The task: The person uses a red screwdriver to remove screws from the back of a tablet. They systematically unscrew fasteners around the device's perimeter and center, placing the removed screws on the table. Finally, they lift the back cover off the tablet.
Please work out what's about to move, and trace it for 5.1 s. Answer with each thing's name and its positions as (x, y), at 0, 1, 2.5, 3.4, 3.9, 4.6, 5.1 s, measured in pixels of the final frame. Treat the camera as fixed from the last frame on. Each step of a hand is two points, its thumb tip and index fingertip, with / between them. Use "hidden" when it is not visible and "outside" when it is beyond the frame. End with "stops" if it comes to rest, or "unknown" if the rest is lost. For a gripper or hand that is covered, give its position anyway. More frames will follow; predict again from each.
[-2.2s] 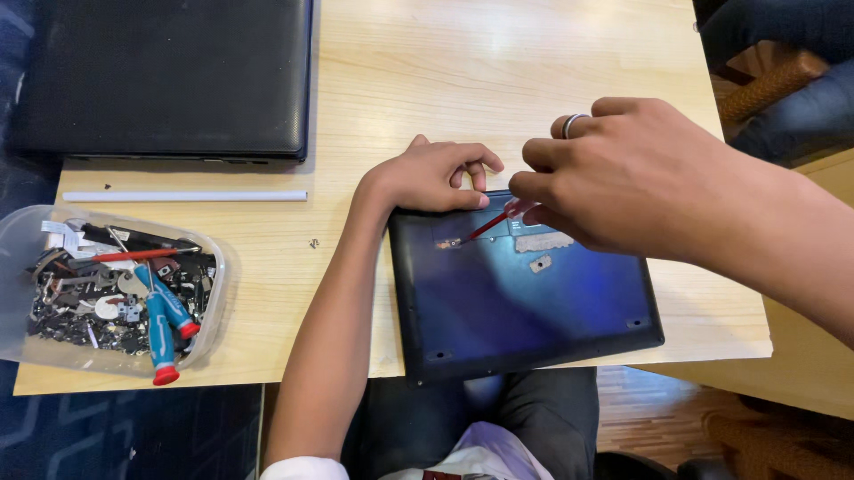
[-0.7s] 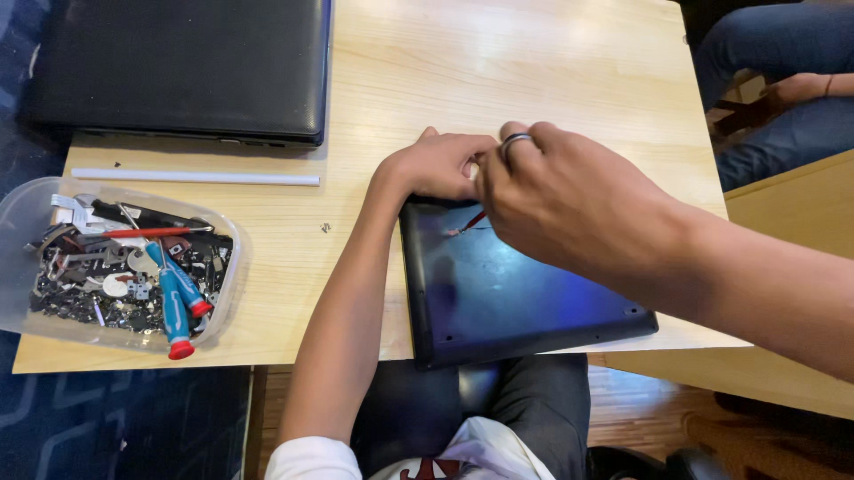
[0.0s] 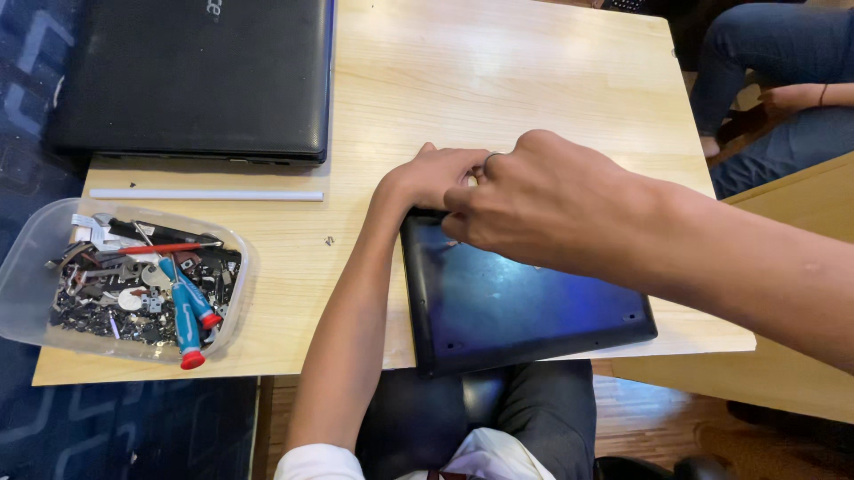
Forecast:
red screwdriver: hidden (476, 232) (473, 235) (503, 217) (566, 194) (576, 183) (578, 186)
left hand: (460, 194)/(471, 187) (450, 254)/(460, 241) (451, 250)/(458, 239) (457, 248)/(458, 242) (438, 231)/(446, 229) (457, 241)/(441, 232) (425, 220)/(415, 218)
right hand: (502, 199)/(487, 221) (507, 189)/(527, 207) (490, 193)/(495, 204) (541, 184)/(528, 177) (591, 204)/(592, 179) (579, 195)/(593, 181) (582, 198)/(596, 182)

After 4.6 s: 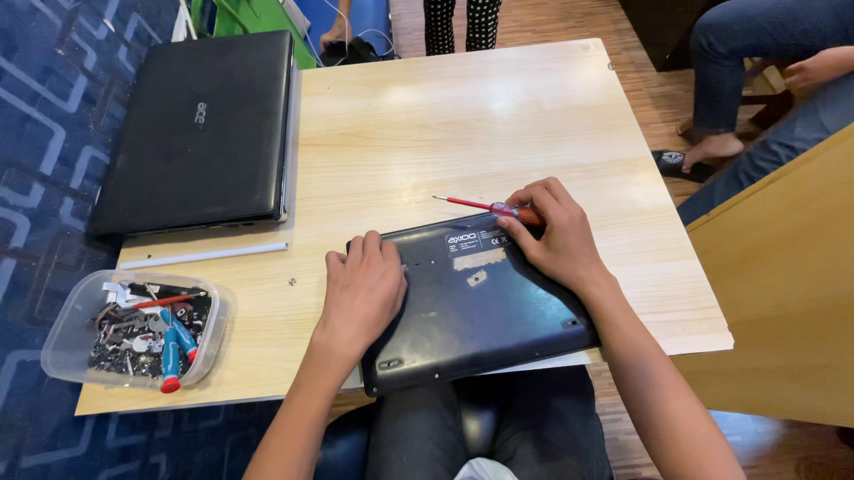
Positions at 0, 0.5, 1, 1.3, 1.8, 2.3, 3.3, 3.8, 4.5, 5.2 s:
red screwdriver: (496, 208) (497, 210) (489, 212) (490, 211) (497, 212) (472, 238) (438, 238) (427, 245) (416, 242) (422, 250)
left hand: (401, 274)/(385, 267) (354, 259)/(349, 258) (287, 292)/(285, 292) (278, 293)/(276, 283) (347, 297)/(352, 290) (408, 281)/(417, 258) (404, 282)/(416, 263) (404, 280)/(414, 263) (403, 281)/(414, 256) (404, 287)/(416, 264)
right hand: (502, 218)/(510, 203) (504, 220)/(513, 204) (501, 220)/(509, 210) (501, 219)/(508, 208) (502, 221)/(504, 211) (475, 236)/(488, 227) (443, 238)/(466, 217) (432, 240)/(461, 227) (435, 216)/(450, 226) (447, 232)/(463, 226)

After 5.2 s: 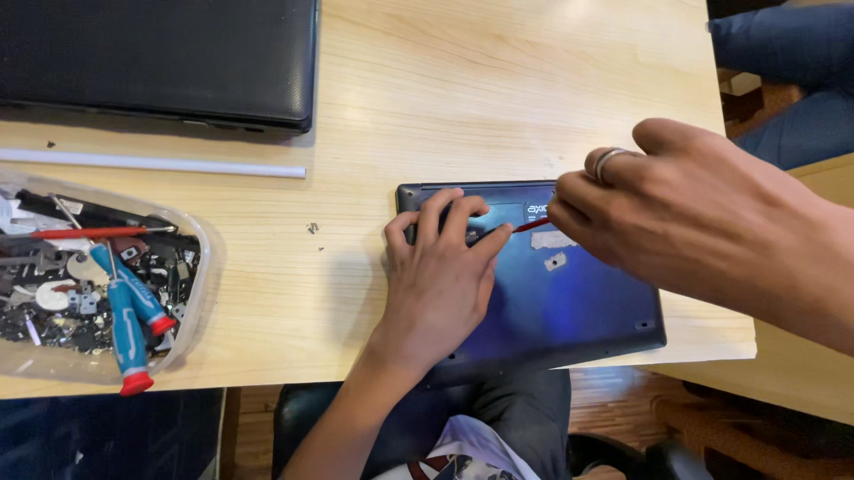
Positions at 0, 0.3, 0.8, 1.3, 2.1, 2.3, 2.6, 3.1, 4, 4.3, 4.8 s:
red screwdriver: (536, 224) (530, 233) (526, 228) (530, 232) hidden hidden hidden (550, 236) (687, 208) (650, 193) (613, 203)
left hand: (486, 262)/(509, 235) (485, 261)/(511, 236) (491, 261)/(512, 234) (492, 263)/(514, 235) (494, 266)/(509, 239) (494, 265)/(508, 238) (497, 263)/(509, 238) (500, 261)/(511, 238) (513, 233)/(503, 234) (497, 230)/(492, 216) (359, 257)/(340, 265)
right hand: (586, 210)/(615, 207) (588, 209)/(585, 239) (579, 188)/(605, 210) (586, 190)/(595, 209) (580, 200)/(589, 215) (570, 236)/(602, 233) (587, 210)/(578, 214) (598, 210)/(607, 215) (704, 222)/(720, 204) (648, 213)/(661, 190) (615, 224)/(629, 202)

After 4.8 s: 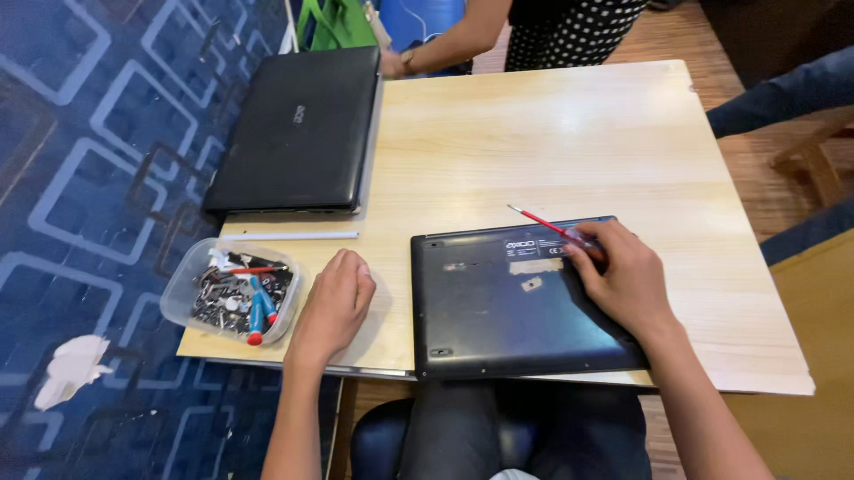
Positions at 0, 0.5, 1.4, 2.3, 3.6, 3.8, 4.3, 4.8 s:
red screwdriver: (563, 233) (560, 238) (650, 259) (542, 294) (503, 304) (502, 303) (508, 283) (525, 284)
small black cover panel: (472, 252) (472, 252) (472, 252) (472, 252) (472, 252) (472, 252) (455, 249) (450, 196)
left hand: (366, 272)/(361, 281) (314, 308)/(318, 311) (456, 280)/(439, 236) (469, 223)/(472, 226) (473, 223)/(468, 228) (465, 230)/(464, 233) (453, 233)/(465, 240) (441, 197)/(446, 206)
right hand: (570, 250)/(576, 231) (566, 250)/(568, 237) (641, 276)/(652, 274) (547, 305)/(543, 290) (506, 329)/(516, 303) (505, 328)/(515, 305) (508, 305)/(518, 285) (527, 308)/(539, 286)

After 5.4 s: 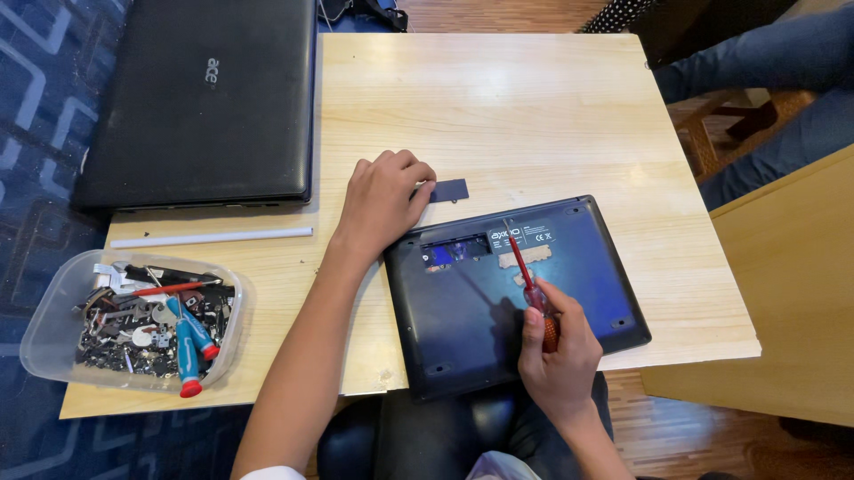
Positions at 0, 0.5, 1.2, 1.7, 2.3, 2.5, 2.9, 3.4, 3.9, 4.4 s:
red screwdriver: (530, 285) (674, 266) (636, 292) (625, 159) (537, 121) (469, 134) (557, 172) (666, 237) (648, 262) (596, 329)
black Axioo tablet: (514, 295) (514, 295) (504, 306) (565, 293) (577, 288) (563, 274) (563, 274) (551, 274) (543, 271) (530, 274)
small black cover panel: (443, 192) (390, 190) stops
left hand: (427, 182)/(428, 187) (463, 204)/(448, 212) (493, 238)/(474, 228) (528, 335)/(490, 279) (586, 397)/(571, 352) (598, 382)/(599, 383) (553, 360)/(549, 325) (503, 219)/(495, 194) (514, 226)/(497, 193) (536, 333)/(550, 239)
right hand: (533, 312)/(542, 286) (676, 284)/(675, 272) (632, 312)/(647, 292) (627, 178)/(644, 179) (537, 144)/(546, 126) (476, 154)/(480, 132) (565, 194)/(569, 166) (671, 254)/(675, 232) (655, 286)/(654, 258) (618, 337)/(612, 323)

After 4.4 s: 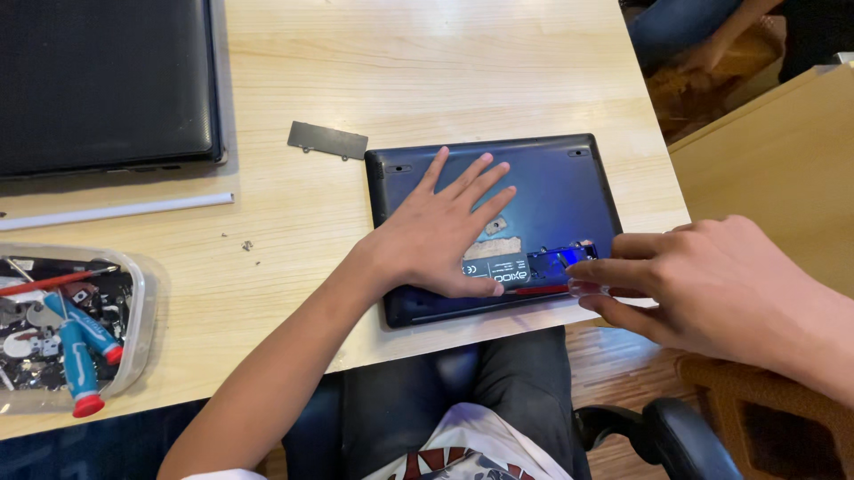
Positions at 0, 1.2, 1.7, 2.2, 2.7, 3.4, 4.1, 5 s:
red screwdriver: (567, 287) (515, 294) (530, 286) (521, 289) (528, 290) (519, 291) stops
left hand: (503, 293)/(516, 190) (495, 273)/(514, 192) (496, 276)/(516, 193) (508, 284)/(517, 190) stops
right hand: (590, 295)/(583, 279) (560, 273)/(579, 286) (561, 283)/(587, 279) (543, 279)/(584, 286) (571, 274)/(600, 300) (551, 318)/(580, 303) (581, 272)/(562, 279) (555, 319)/(566, 314)

